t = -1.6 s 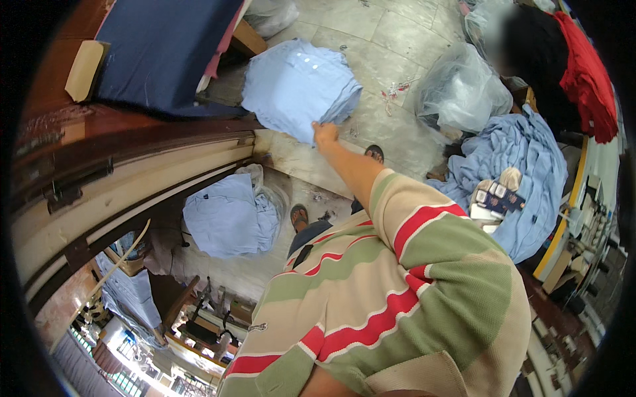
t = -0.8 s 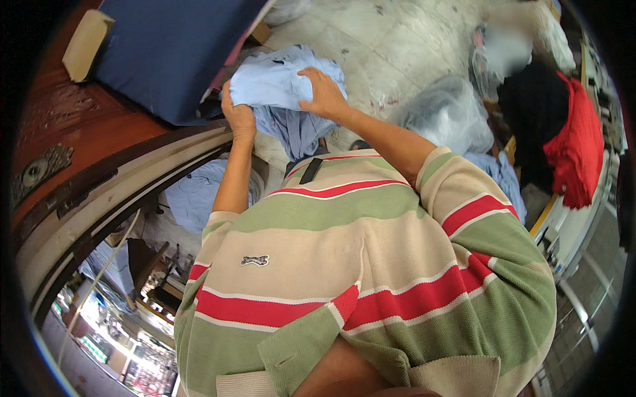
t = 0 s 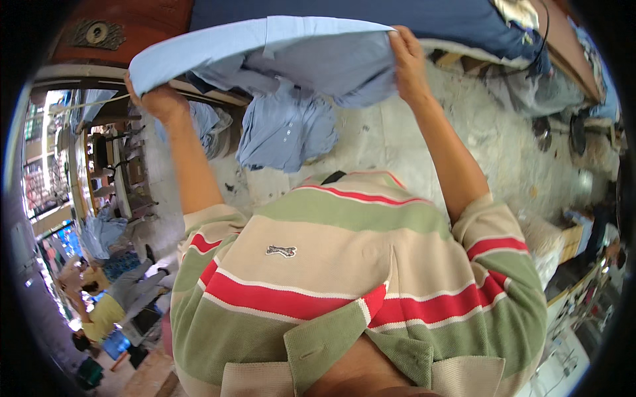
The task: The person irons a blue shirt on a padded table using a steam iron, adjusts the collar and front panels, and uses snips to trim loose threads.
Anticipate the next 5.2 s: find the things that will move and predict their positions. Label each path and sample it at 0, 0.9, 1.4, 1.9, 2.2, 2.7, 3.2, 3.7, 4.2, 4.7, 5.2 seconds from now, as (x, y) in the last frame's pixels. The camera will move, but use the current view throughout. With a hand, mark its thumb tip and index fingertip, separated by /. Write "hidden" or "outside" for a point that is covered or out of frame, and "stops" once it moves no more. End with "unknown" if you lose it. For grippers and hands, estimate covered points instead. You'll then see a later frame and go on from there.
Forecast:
light blue buttoned shirt: (278, 55) outside outside hidden outside outside hidden outside outside (355, 9) outside
paper hang tag: hidden outside outside outside outside outside outside outside outside outside (221, 35)
left hand: (135, 75)/(138, 62) (431, 20)/(438, 5) outside unknown
right hand: (387, 37)/(380, 35) outside (463, 25)/(464, 14) unknown

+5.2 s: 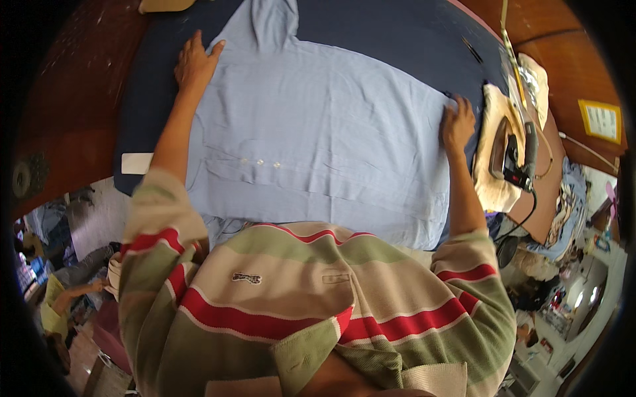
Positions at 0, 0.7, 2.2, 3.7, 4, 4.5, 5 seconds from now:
light blue buttoned shirt: (318, 139) (330, 146) (337, 135) (295, 130) (284, 131) (289, 143) (297, 141)
steam iron: (512, 154) (512, 154) (355, 73) (291, 52) (232, 50) (221, 64) (220, 69)
left hand: (213, 41)/(197, 32) (239, 54)/(230, 44) (303, 25)/(302, 16) (221, 38)/(214, 42) (173, 57)/(172, 56) (179, 152)/(176, 159) (173, 150)/(172, 156)
right hand: (451, 107)/(458, 98) (449, 120)/(462, 106) (367, 58)/(362, 37) (270, 36)/(297, 23) (195, 32)/(218, 19) (186, 63)/(208, 38) (182, 65)/(199, 39)

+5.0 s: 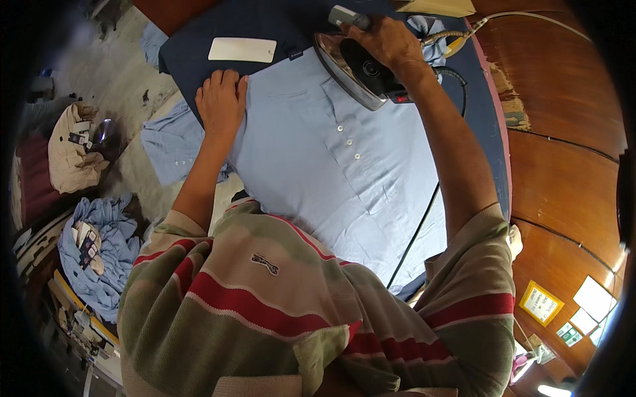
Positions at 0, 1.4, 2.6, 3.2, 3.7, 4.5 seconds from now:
steam iron: (358, 67) (385, 124) (440, 139) (445, 218) (435, 231) (415, 189)
left hand: (244, 77)/(236, 80) (334, 63)/(336, 57) (401, 87)/(415, 76) (413, 101)/(430, 91) unknown
right hand: (341, 32)/(365, 27) (371, 110)/(388, 96) (452, 109)/(457, 111) (458, 207)/(464, 207) (448, 229)/(455, 228) (410, 182)/(423, 169)

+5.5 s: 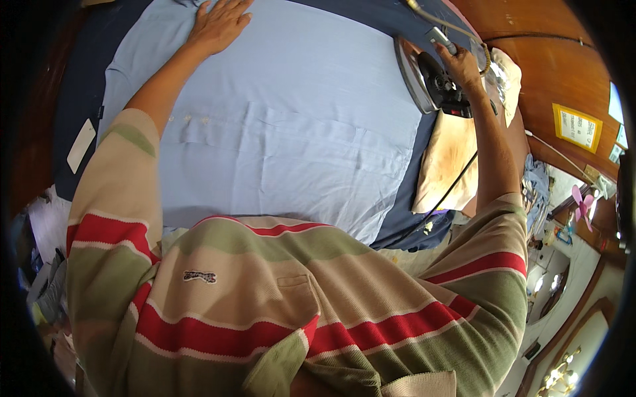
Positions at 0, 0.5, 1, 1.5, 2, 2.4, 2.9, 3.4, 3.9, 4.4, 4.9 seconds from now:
light blue buttoned shirt: (278, 119) (278, 119) (244, 125) (203, 145) (204, 144) (203, 166) (210, 163) (217, 170) (218, 172) (233, 180) (233, 180)
steam iron: (432, 77) (281, 57) (214, 57) (147, 41) (142, 64) (139, 152) (117, 192) (123, 209) (119, 192) (127, 199) (321, 199)
left hand: (245, 18)/outside (208, 30)/(211, 0) (120, 60)/(112, 55) (101, 79)/(99, 73) (100, 158)/(99, 163) (95, 165)/(94, 168) (119, 204)/(131, 209) (118, 205)/(129, 205) (116, 196)/(125, 200) (94, 219)/(98, 207) (118, 159)/(102, 145)
right hand: (433, 46)/(444, 47) (260, 32)/(288, 17) (176, 40)/(209, 14) (107, 38)/(129, 9) (102, 66)/(114, 33) (116, 150)/(121, 109) (88, 202)/(96, 167) (101, 217)/(106, 184) (94, 193)/(105, 158) (98, 209)/(103, 183) (321, 194)/(333, 171)

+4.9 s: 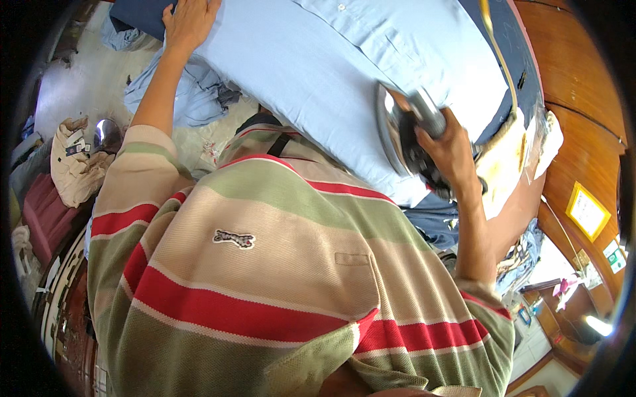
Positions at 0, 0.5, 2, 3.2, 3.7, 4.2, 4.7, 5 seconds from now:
light blue buttoned shirt: (333, 79) (333, 79) (333, 79) (322, 22) (318, 18) (325, 14) (338, 17) (338, 17)
steam iron: (412, 134) (395, 97) (403, 64) outside outside outside outside outside
left hand: (214, 0)/outside outside outside outside outside outside outside outside
right hand: (420, 127)/(434, 117) (410, 92)/(422, 79) (423, 61)/(430, 47) outside outside outside outside outside

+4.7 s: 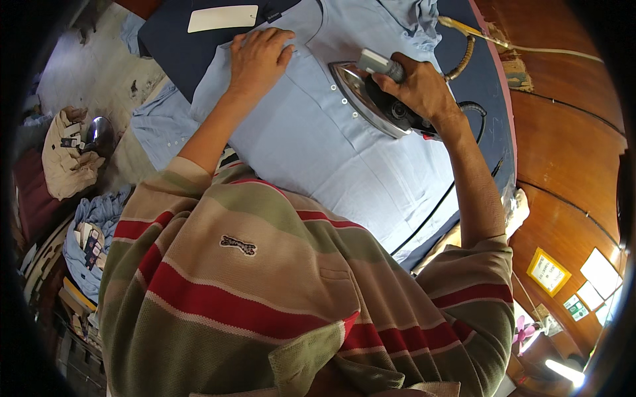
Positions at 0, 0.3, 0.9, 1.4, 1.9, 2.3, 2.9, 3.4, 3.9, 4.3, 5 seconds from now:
steam iron: (376, 97) (374, 92) (399, 43) (413, 155) (381, 171) (349, 154) (328, 141) (322, 143) (391, 166) (412, 158) (417, 231)
left hand: (289, 47)/(288, 34) (304, 43)/(303, 36) (326, 44)/(330, 33) (344, 70)/(356, 52) (321, 69)/(341, 51) (310, 57)/(331, 39) (303, 53)/(325, 39) (305, 54)/(327, 40) (316, 83)/(339, 56) (306, 84)/(334, 52) (311, 60)/(330, 38)
right hand: (373, 75)/(388, 68) (373, 70)/(388, 63) (394, 3)/outside (418, 134)/(429, 134) (382, 167)/(397, 158) (350, 145)/(368, 135) (329, 123)/(351, 123) (329, 135)/(351, 129) (407, 155)/(416, 155) (423, 141)/(434, 136) (426, 232)/(435, 226)

